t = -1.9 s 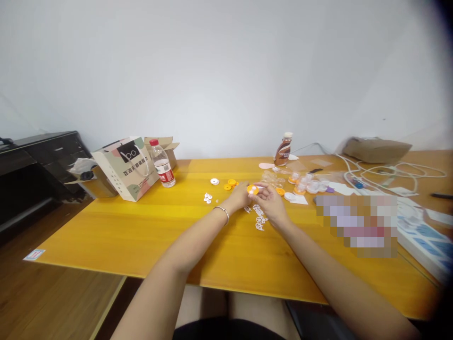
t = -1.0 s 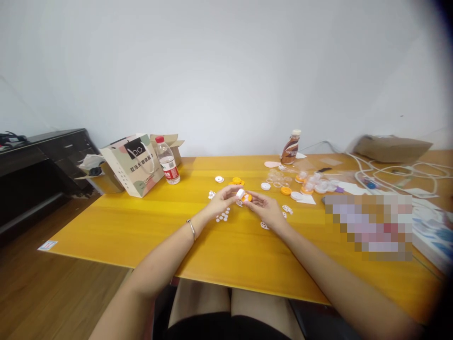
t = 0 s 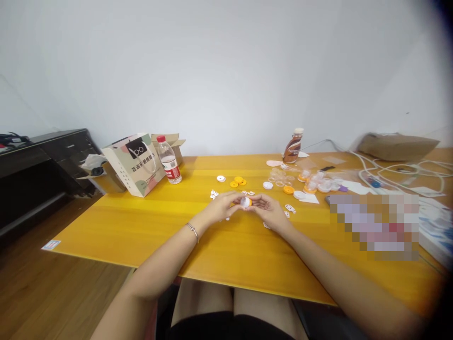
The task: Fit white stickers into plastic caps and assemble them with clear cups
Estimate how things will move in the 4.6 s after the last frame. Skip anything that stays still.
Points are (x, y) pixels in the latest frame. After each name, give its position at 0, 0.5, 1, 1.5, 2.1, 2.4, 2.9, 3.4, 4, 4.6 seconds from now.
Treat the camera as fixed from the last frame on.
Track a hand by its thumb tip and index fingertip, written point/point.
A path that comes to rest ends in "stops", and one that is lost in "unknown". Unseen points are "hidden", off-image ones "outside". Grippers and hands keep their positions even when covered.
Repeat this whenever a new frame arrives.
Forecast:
white plastic cap: (246, 202) (246, 204) (243, 222) stops
white printed sticker: hidden hidden hidden (264, 206) (255, 203) (253, 200) stops
left hand: (244, 207)/(249, 197) (245, 209)/(253, 201) (242, 227)/(251, 223) (247, 208)/(256, 205) (243, 203)/(243, 203) (244, 199)/(245, 200) (248, 204)/(249, 200) stops
right hand: (246, 206)/(248, 199) (247, 207)/(250, 201) (267, 188)/(269, 191) (265, 221)/(266, 216) (253, 202)/(259, 203) (254, 201)/(255, 198) (252, 201)/(252, 199) (250, 204)/(248, 203) (249, 207)/(247, 205) (253, 204)/(253, 201)

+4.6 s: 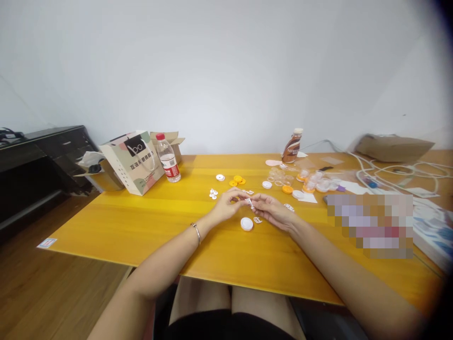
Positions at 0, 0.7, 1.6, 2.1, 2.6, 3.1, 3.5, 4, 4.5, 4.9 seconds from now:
white printed sticker: (251, 202) (262, 191) (252, 197) (246, 203) (245, 204) (245, 201) (245, 200) (241, 208) (242, 215) (243, 215)
left hand: (249, 202)/(250, 198) (260, 227)/(262, 229) (247, 201)/(249, 194) (243, 201)/(249, 199) (243, 205)/(246, 205) (244, 202)/(245, 199) (246, 202)/(244, 202) (243, 209)/(240, 207) (244, 217)/(243, 217) (244, 217)/(242, 216)
right hand: (252, 203)/(253, 200) (263, 191)/(266, 187) (254, 198)/(254, 195) (248, 207)/(247, 201) (246, 210)/(245, 205) (247, 205)/(247, 203) (247, 204)/(249, 203) (243, 225)/(244, 213) (243, 224)/(246, 219) (251, 203)/(249, 202)

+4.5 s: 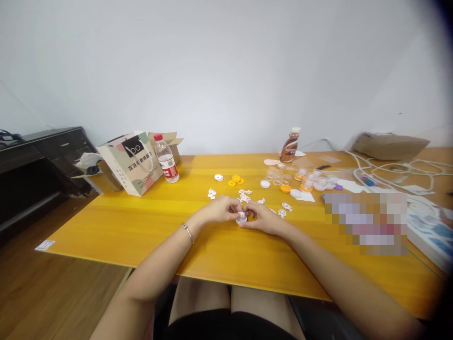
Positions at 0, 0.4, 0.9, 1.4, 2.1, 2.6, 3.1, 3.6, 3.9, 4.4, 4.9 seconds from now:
white plastic cap: (241, 219) (242, 218) (244, 219) (245, 220) (245, 222) (245, 222) (244, 218) (244, 204) (241, 204) (243, 200) (241, 200)
white printed sticker: (241, 214) (242, 214) (243, 216) (244, 217) (245, 220) (245, 220) (245, 215) (242, 200) (240, 199) (241, 195) (241, 194)
clear plastic cup: hidden hidden (281, 182) (278, 183) (248, 197) (245, 205) (245, 212) (242, 199) (240, 197) (241, 194) (241, 192)
left hand: (242, 217)/(241, 216) (243, 217)/(240, 216) (245, 218)/(244, 217) (247, 219)/(246, 217) (250, 207)/(249, 194) (247, 216)/(249, 202) (245, 220)/(252, 208) (243, 204)/(246, 192) (242, 199)/(246, 189) (239, 192)/(239, 187) (240, 190)/(242, 180)
right hand: (241, 224)/(244, 218) (250, 202)/(247, 201) (278, 184)/(280, 173) (277, 184)/(277, 180) (248, 203)/(251, 194) (252, 233)/(246, 212) (244, 224)/(240, 212) (243, 209)/(241, 203) (240, 207)/(234, 201) (242, 201)/(238, 193) (246, 198)/(238, 197)

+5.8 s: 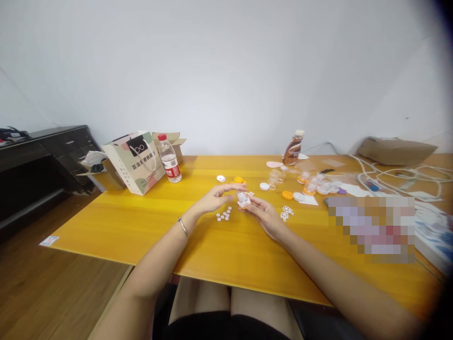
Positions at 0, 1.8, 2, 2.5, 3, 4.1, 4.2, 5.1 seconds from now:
white disc with center hole: (221, 178) (221, 178) (221, 178) (221, 178) (221, 178) (244, 222) stops
small white plastic wheel: hidden hidden hidden hidden hidden (216, 198) (216, 198) (230, 218)
left hand: (241, 197)/(247, 191) (214, 180)/(219, 177) (205, 184)/(211, 181) (218, 182)/(219, 176) (223, 178)/(221, 177) (216, 197)/(217, 198) (216, 197)/(217, 198) (246, 236)/(244, 233)
right hand: (244, 204)/(240, 195) (294, 175)/(300, 168) (294, 179)/(299, 173) (289, 181)/(294, 175) (275, 188)/(274, 180) (270, 190)/(269, 180) (270, 190)/(269, 180) (250, 227)/(245, 215)

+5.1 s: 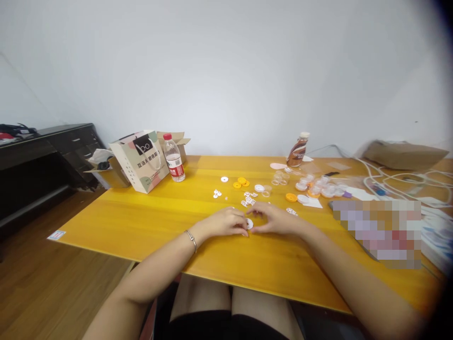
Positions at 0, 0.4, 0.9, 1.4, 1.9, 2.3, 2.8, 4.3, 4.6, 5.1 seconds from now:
white disc with center hole: (249, 224) (249, 219) (243, 229) (247, 224) (247, 223) (246, 221) (244, 219) (242, 214) stops
small white plastic wheel: (234, 219) (243, 231) hidden hidden hidden hidden hidden hidden hidden hidden
left hand: (249, 237)/(247, 234) (241, 233)/(237, 224) (222, 202)/(224, 203) (227, 200)/(227, 201) (225, 198)/(224, 200) (231, 202)/(231, 204) (243, 217)/(242, 216) (240, 217)/(245, 216) stops
right hand: (253, 228)/(248, 216) (249, 226)/(245, 219) (246, 238)/(241, 228) (247, 231)/(244, 223) (247, 229)/(243, 222) (247, 227)/(242, 219) (244, 224)/(246, 223) (243, 215)/(238, 213) (243, 216)/(237, 214) (243, 217)/(237, 217)

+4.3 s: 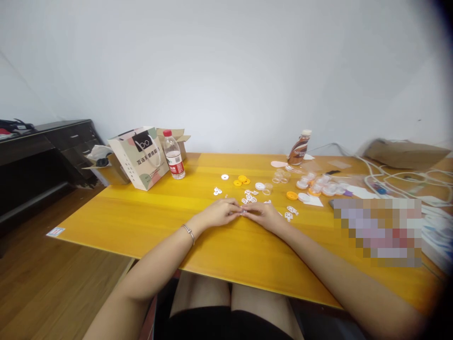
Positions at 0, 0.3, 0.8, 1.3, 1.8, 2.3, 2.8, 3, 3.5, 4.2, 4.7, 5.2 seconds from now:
white disc with center hole: (243, 212) (242, 213) (242, 212) (242, 211) (243, 206) (246, 200) (243, 204) (242, 205) (246, 203) stops
left hand: (241, 214)/(246, 213) (239, 214)/(245, 213) (239, 214)/(245, 214) (241, 211)/(242, 211) (242, 206)/(242, 206) (234, 203)/(234, 202) (236, 206)/(235, 205) (236, 205)/(235, 205) (233, 204)/(234, 205) (243, 206)/(242, 207) (243, 207)/(247, 207) (226, 211)/(227, 211)
right hand: (244, 213)/(239, 210) (244, 214)/(238, 212) (244, 214)/(238, 215) (243, 214)/(241, 218) (245, 207)/(242, 206) (247, 203)/(249, 199) (243, 207)/(245, 203) (242, 208)/(244, 203) (245, 204)/(249, 200) (245, 205)/(246, 200) (248, 204)/(249, 198) (249, 203)/(253, 200)

